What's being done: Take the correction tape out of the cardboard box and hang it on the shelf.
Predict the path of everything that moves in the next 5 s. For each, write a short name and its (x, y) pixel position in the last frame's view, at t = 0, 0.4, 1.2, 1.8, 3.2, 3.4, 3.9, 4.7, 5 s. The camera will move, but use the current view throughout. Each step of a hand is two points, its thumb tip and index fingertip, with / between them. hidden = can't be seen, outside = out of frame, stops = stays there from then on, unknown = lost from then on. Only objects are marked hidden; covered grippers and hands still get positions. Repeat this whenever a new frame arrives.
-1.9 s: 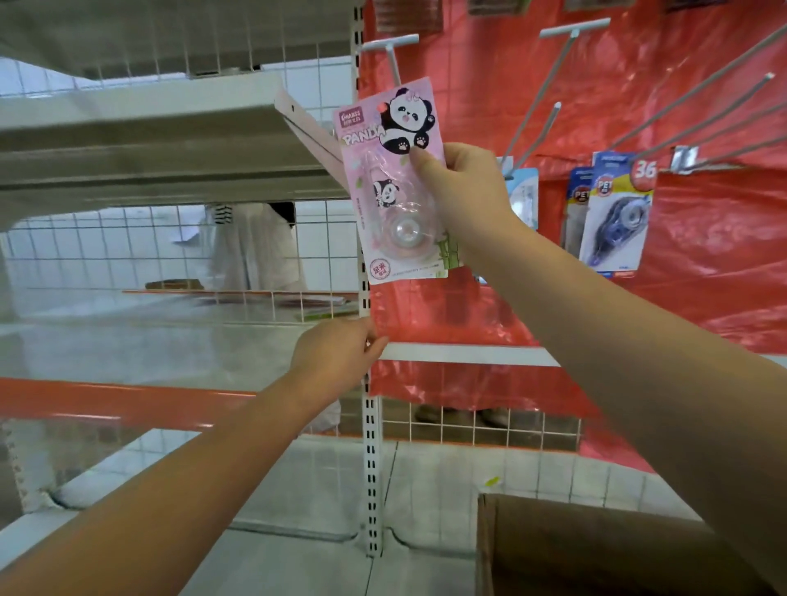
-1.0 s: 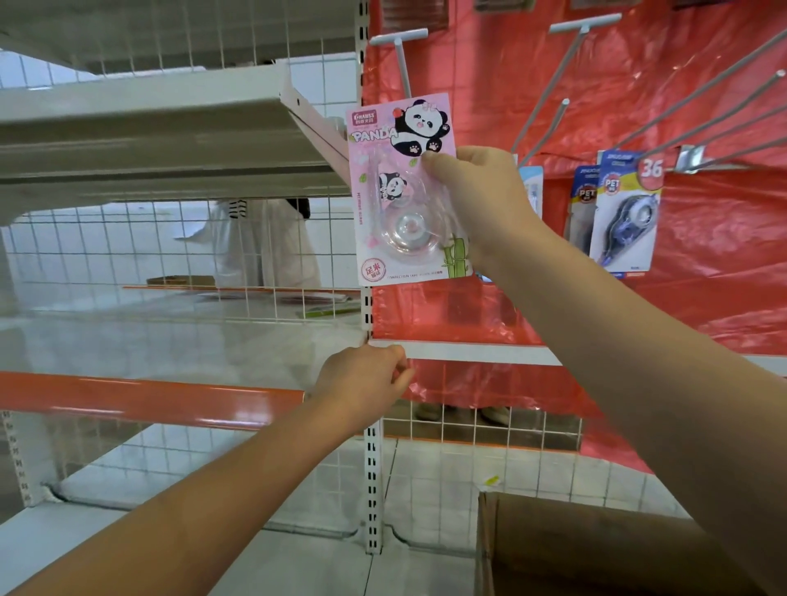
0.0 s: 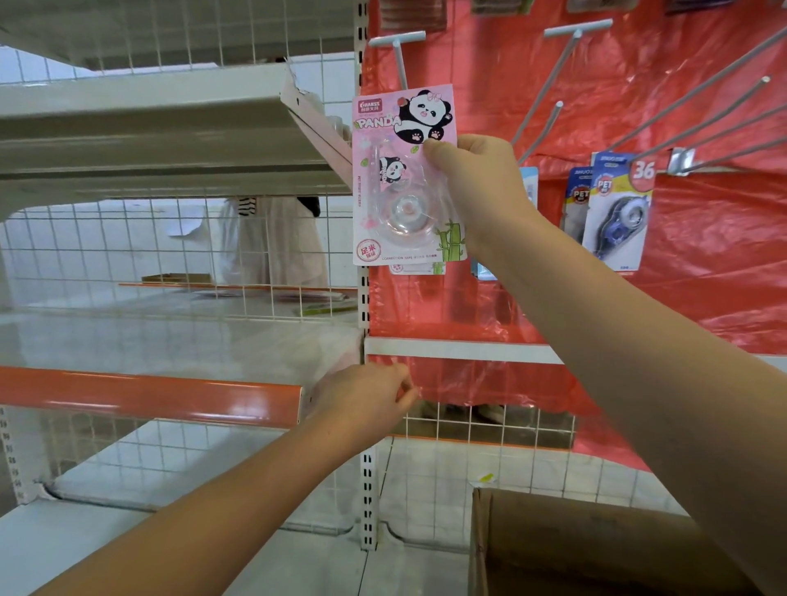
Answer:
pink panda correction tape pack: (408, 176) (410, 183) (401, 208) (418, 218) stops
left hand: (418, 382)/(408, 389) (421, 383)/(415, 387) (432, 431)/(424, 433) (472, 449)/(459, 445) outside/(497, 590) outside outside outside outside
right hand: (425, 148)/(430, 177) (429, 164)/(426, 162) (413, 257)/(417, 258) (442, 251)/(440, 255) outside outside outside outside outside

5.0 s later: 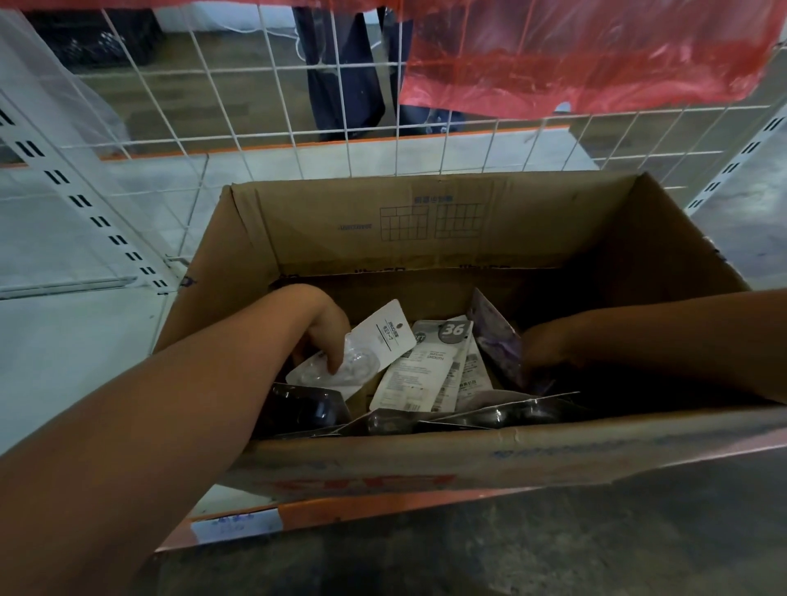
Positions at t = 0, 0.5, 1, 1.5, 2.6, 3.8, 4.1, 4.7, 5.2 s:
white correction tape pack: (358, 353) (369, 346) (348, 329) (346, 289) hidden hidden hidden hidden hidden
purple correction tape pack: (498, 340) (509, 339) (520, 324) (572, 281) hidden hidden hidden hidden hidden
left hand: (331, 370)/(336, 360) (344, 366)/(354, 351) (327, 362)/(345, 334) (328, 325)/(337, 298) unknown
right hand: (526, 383)/(527, 392) (529, 352)/(533, 348) (534, 345)/(546, 316) (538, 227)/(577, 254) unknown

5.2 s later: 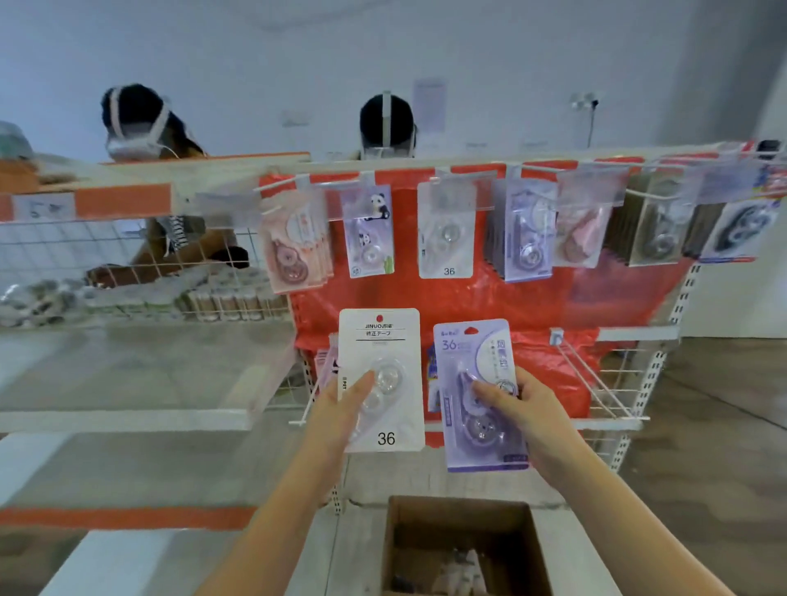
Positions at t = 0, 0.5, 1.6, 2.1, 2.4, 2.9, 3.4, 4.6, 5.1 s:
white correction tape pack: (381, 380) (437, 303) (450, 260) (449, 264) (445, 263) (448, 255) stops
purple correction tape pack: (481, 394) (504, 336) (568, 251) (567, 247) (570, 250) (560, 252) (563, 254) (548, 273) (559, 266)
left hand: (374, 369)/(376, 358) (429, 292)/(429, 284) (464, 251)/(460, 243) (456, 248)/(455, 244) (453, 246)/(450, 245) (456, 231)/(451, 233) (452, 237)/(445, 236) (463, 233)/(456, 237) (461, 237)/(456, 240)
right hand: (471, 384)/(470, 372) (493, 323)/(496, 306) (572, 246)/(573, 228) (575, 235)/(565, 222) (585, 229)/(569, 221) (569, 229)/(557, 227) (569, 229)/(566, 217) (553, 256)/(554, 245) (564, 258)/(566, 235)

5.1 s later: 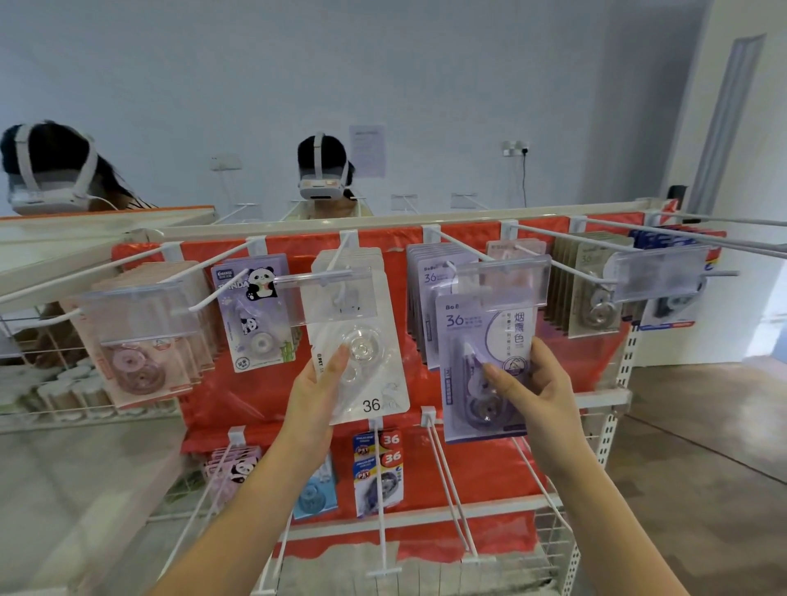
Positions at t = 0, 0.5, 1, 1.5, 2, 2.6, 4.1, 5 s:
white correction tape pack: (357, 348) (354, 342) (350, 318) stops
purple correction tape pack: (486, 365) (473, 342) (453, 316) stops
left hand: (352, 345)/(355, 338) (347, 340)/(348, 336) (350, 316)/(349, 326) (358, 410)/(359, 409) (377, 508)/(373, 483) outside outside outside
right hand: (485, 374)/(487, 338) (463, 335)/(466, 322) (449, 312)/(450, 317) (436, 407)/(442, 403) (407, 528)/(408, 522) outside outside outside

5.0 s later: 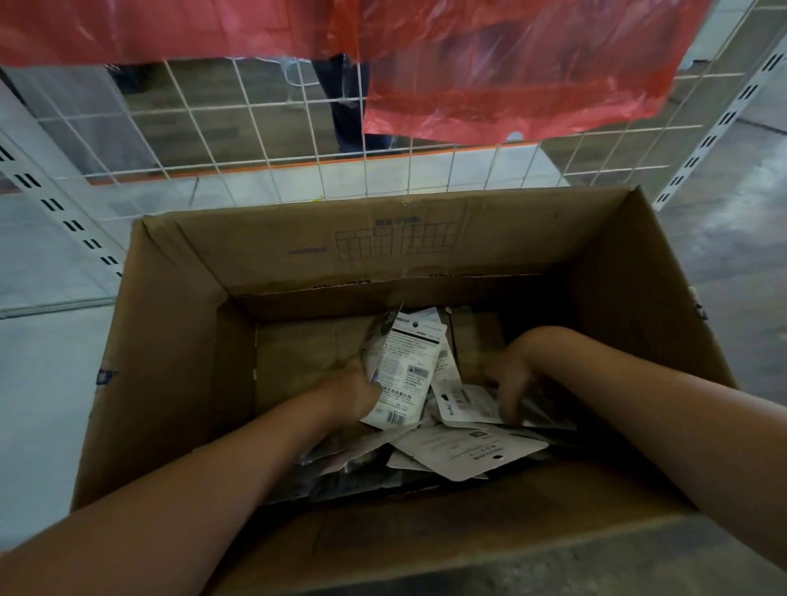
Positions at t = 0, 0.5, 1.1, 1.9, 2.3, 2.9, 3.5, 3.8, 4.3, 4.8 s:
blue and white PET correction tape pack: (375, 354) (360, 354) (347, 351) (342, 290) outside hidden hidden hidden hidden hidden
purple correction tape pack: (498, 406) (490, 394) (493, 357) (483, 241) outside hidden hidden hidden hidden hidden
left hand: (379, 375)/(362, 359) (368, 377)/(366, 372) (361, 370)/(357, 358) (361, 321)/(360, 303) outside/(301, 36) unknown
right hand: (509, 427)/(494, 395) (510, 399)/(494, 377) (506, 377)/(512, 367) (485, 275)/(467, 254) (568, 23)/outside unknown

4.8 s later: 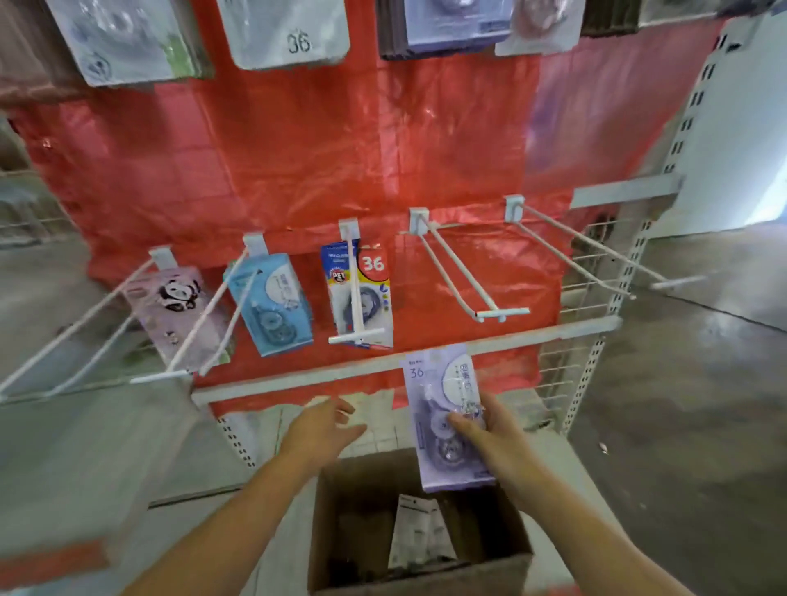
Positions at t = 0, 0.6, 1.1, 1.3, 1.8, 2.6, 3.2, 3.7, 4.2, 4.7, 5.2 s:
purple correction tape pack: (450, 418) (471, 554) (622, 128) (618, 20) outside outside outside (467, 11) (456, 13) (454, 5) (454, 5)
left hand: (367, 419)/(351, 410) (313, 574)/(300, 536) (230, 68)/(236, 130) outside/(276, 21) outside/(327, 18) (371, 5)/(355, 35) (361, 50)/(345, 71) (349, 53)/(338, 75) (316, 146)/(308, 163) (378, 192)/(354, 195) (424, 483)/(405, 481)
right hand: (445, 416)/(447, 391) outside/(464, 536) unknown

